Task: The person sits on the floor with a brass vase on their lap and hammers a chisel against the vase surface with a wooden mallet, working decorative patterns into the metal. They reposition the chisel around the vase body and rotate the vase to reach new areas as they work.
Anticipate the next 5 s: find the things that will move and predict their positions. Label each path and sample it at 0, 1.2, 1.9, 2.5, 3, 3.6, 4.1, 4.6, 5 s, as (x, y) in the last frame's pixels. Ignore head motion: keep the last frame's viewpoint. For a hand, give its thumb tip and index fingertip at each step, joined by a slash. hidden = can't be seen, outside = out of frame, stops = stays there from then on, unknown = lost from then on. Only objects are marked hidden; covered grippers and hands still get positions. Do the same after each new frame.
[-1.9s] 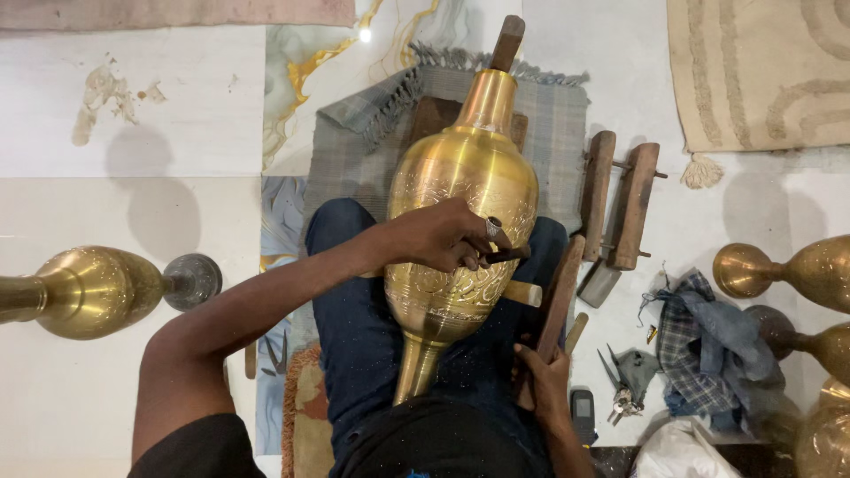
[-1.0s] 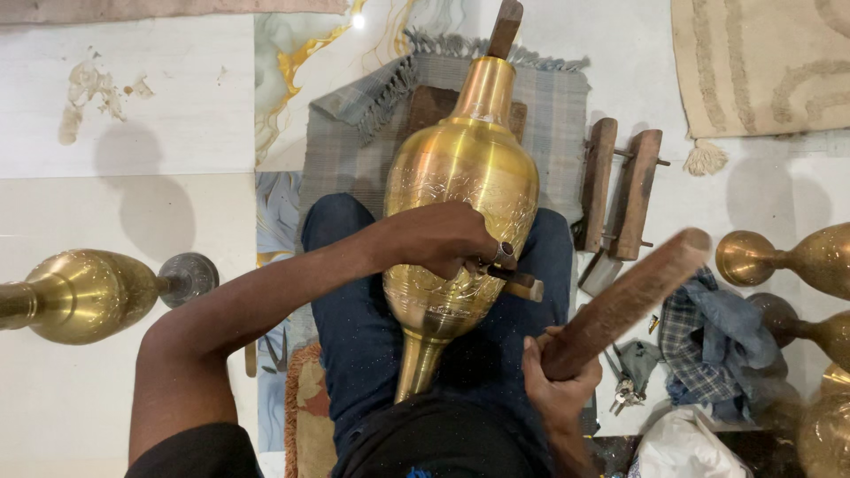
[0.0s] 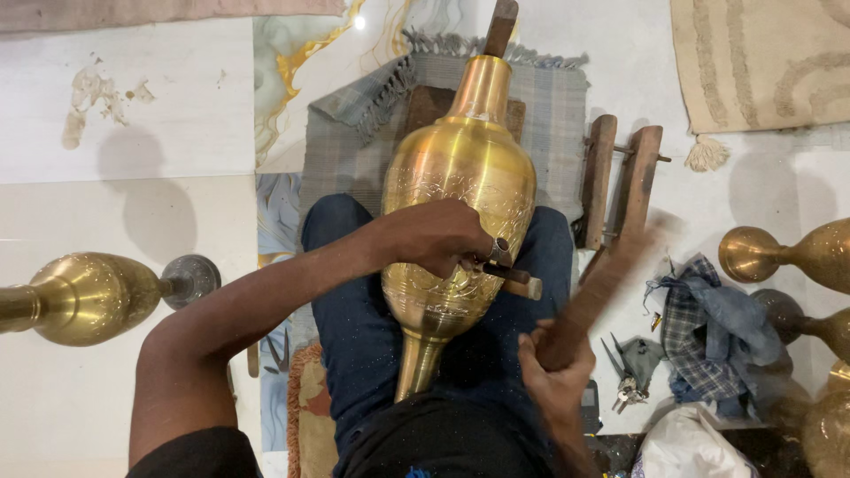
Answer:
wooden mallet stick: (602, 295) (606, 305) (612, 308) (540, 277) (610, 306) (551, 280) (567, 280) (593, 283) (624, 317)
left hand: (454, 258)/(494, 261) (460, 258)/(495, 263) (463, 258)/(479, 256) (462, 258)/(478, 256) (467, 257)/(505, 263) (472, 259)/(486, 258) (475, 260)/(511, 263) (469, 259)/(503, 264) (476, 256)/(479, 255)

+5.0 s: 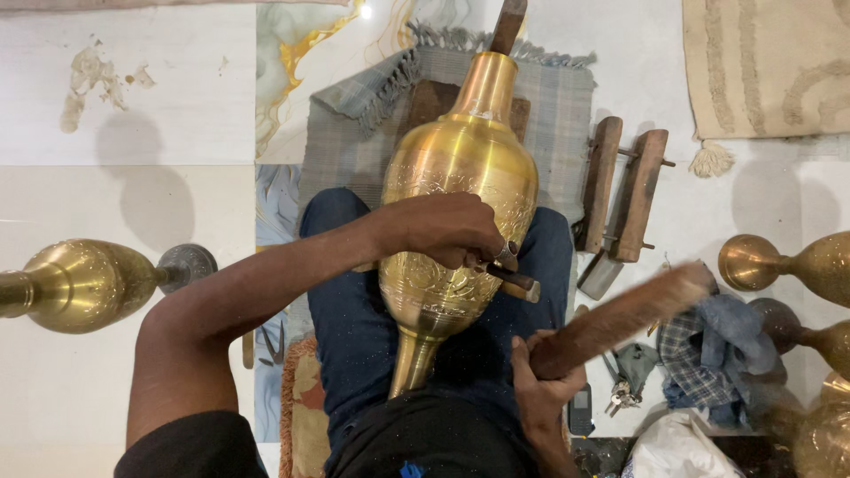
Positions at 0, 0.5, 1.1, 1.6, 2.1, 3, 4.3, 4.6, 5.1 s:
wooden mallet stick: (620, 321) (619, 314) (614, 312) (541, 277) (547, 276) (560, 280) (580, 298) (572, 292) (580, 307)
small dark metal chisel: (505, 275) (502, 271) (503, 274) (495, 270) (497, 268) (504, 226) (504, 275) stops
left hand: (475, 255)/(477, 254) (468, 255)/(493, 257) (473, 254)/(508, 265) (459, 255)/(505, 264) (451, 253)/(495, 260) (481, 249)/(509, 216) (473, 261)/(513, 268) stops

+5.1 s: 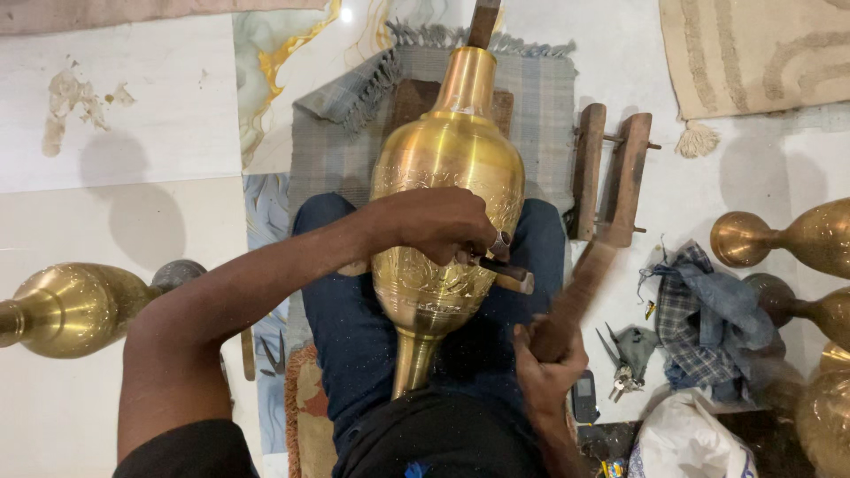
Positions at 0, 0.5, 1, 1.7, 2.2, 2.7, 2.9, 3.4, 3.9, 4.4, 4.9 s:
wooden mallet stick: (576, 295) (578, 297) (615, 306) (551, 286) (575, 294) (585, 300) (563, 297) (524, 278) (567, 300) (587, 301) (540, 296)
small dark metal chisel: (497, 267) (499, 265) (495, 263) (486, 263) stops
left hand: (466, 257)/(506, 263) (462, 252)/(485, 254) (455, 246)/(475, 249) (444, 248)/(480, 251) (438, 246)/(484, 254) (443, 251)/(463, 248) (439, 248)/(474, 249) (443, 247)/(472, 251) (440, 243)/(463, 248) (444, 250)/(479, 251) (438, 248)/(462, 246)
right hand: (518, 328)/(538, 318) (519, 324)/(538, 315) (532, 319)/(550, 314) (511, 325)/(530, 319) (521, 321)/(541, 316) (510, 328)/(527, 324) (516, 325)/(531, 315) (505, 332)/(520, 330) (516, 328)/(536, 321) (524, 326)/(540, 323) (503, 329)/(518, 318)

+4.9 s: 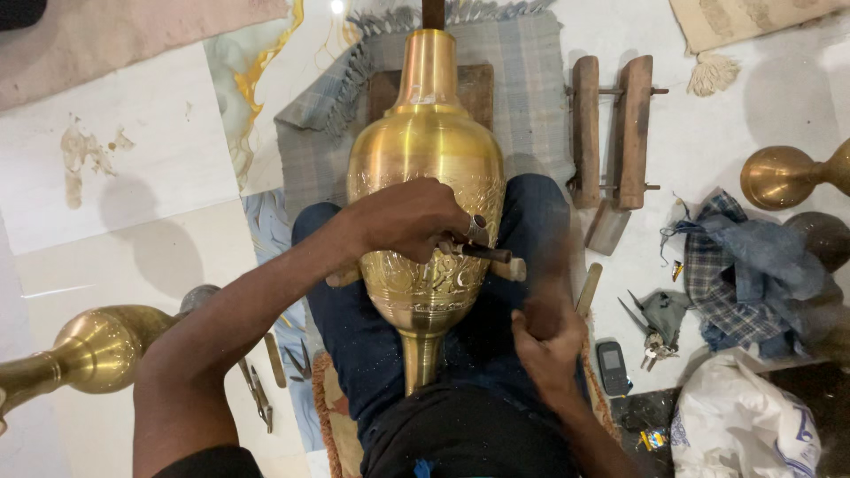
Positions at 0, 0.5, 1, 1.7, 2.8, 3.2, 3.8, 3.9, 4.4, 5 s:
wooden mallet stick: (551, 272) (551, 264) (529, 247) (502, 231) (589, 213) (533, 233) (512, 238) (574, 242) (521, 245) (593, 188)
small dark metal chisel: (483, 252) (453, 208) (467, 237) (459, 236) (471, 235) (473, 236) (464, 240) (469, 236) (466, 234) (470, 226)
left hand: (432, 242)/(456, 236) (424, 242)/(445, 199) (422, 240)/(452, 229) (421, 243)/(467, 226) (419, 238)/(479, 216) (420, 239)/(478, 220) (420, 245)/(457, 232) (420, 243)/(471, 219) (436, 245)/(468, 223) (430, 234)/(472, 206)
right hand: (516, 311)/(531, 298) (518, 316)/(534, 304) (520, 306)/(540, 290) (532, 304)/(537, 281) (540, 283)/(557, 272) (526, 293)/(541, 279) (528, 307)/(537, 289) (526, 294)/(540, 285) (535, 309)/(548, 296) (538, 269)/(554, 257)

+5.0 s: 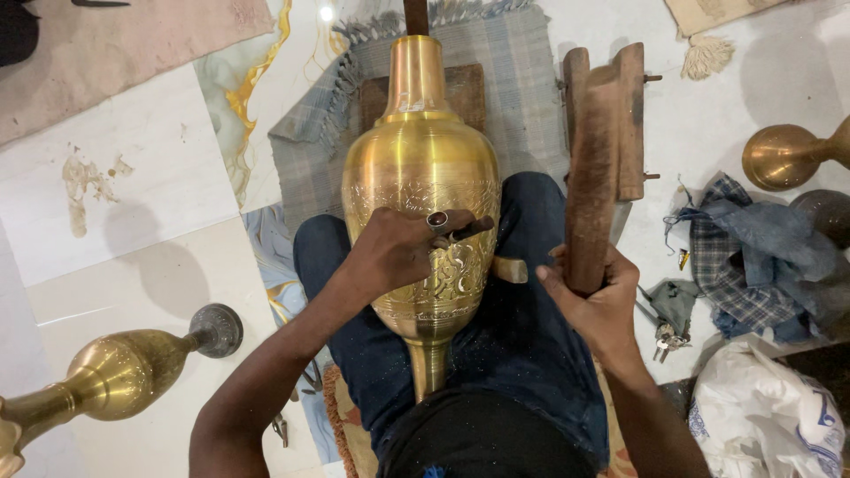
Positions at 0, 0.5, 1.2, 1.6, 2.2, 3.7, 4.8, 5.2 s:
wooden mallet stick: (591, 183) (542, 176) (614, 165) (534, 213) (542, 296) (467, 190) (456, 138) (434, 176)
small dark metal chisel: (469, 230) (467, 229) (469, 234) (470, 238) (408, 212) (446, 232) (447, 228) (440, 233)
left hand: (430, 240)/(469, 210) (433, 243)/(465, 212) (421, 245)/(470, 215) (416, 245)/(472, 220) (425, 237)/(422, 210) (419, 244)/(445, 216) (410, 254)/(433, 225) (414, 264)/(403, 262)
right hand: (541, 268)/(556, 255) (542, 262)/(554, 243) (539, 251)/(554, 244) (536, 275)/(549, 263) (516, 364)/(526, 337) (560, 265)/(565, 227) (540, 250)/(558, 217) (535, 250)/(539, 218)

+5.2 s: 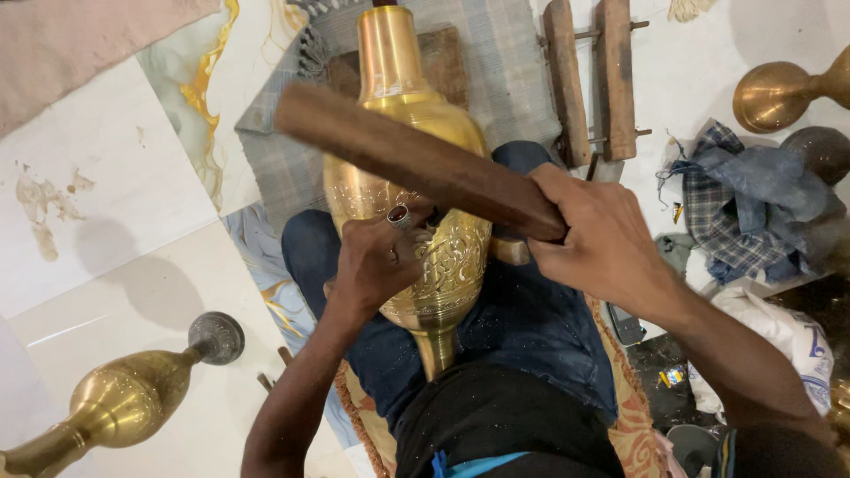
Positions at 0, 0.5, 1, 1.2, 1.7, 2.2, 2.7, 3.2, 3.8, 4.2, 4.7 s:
wooden mallet stick: (421, 163) (424, 174) (430, 159) (424, 178) (426, 183) (431, 182) (426, 179) (425, 182) (428, 163) (431, 183) (420, 182)
left hand: (411, 254)/(399, 254) (408, 234)/(413, 234) (404, 241)/(410, 231) (411, 249)/(406, 246) (411, 253)/(427, 214) (403, 246)/(397, 244) (408, 252)/(413, 234) (401, 240)/(422, 211) (410, 226)/(408, 228) (410, 227)/(426, 205) (406, 241)/(424, 205)
right hand: (534, 230)/(536, 196) (539, 240)/(540, 202) (540, 248)/(542, 213) (538, 242)/(539, 208) (540, 251)/(539, 209) (545, 242)/(548, 207) (535, 250)/(536, 209) (542, 241)/(538, 199) (534, 239)/(531, 197) (546, 231)/(541, 195) (537, 242)/(531, 200)

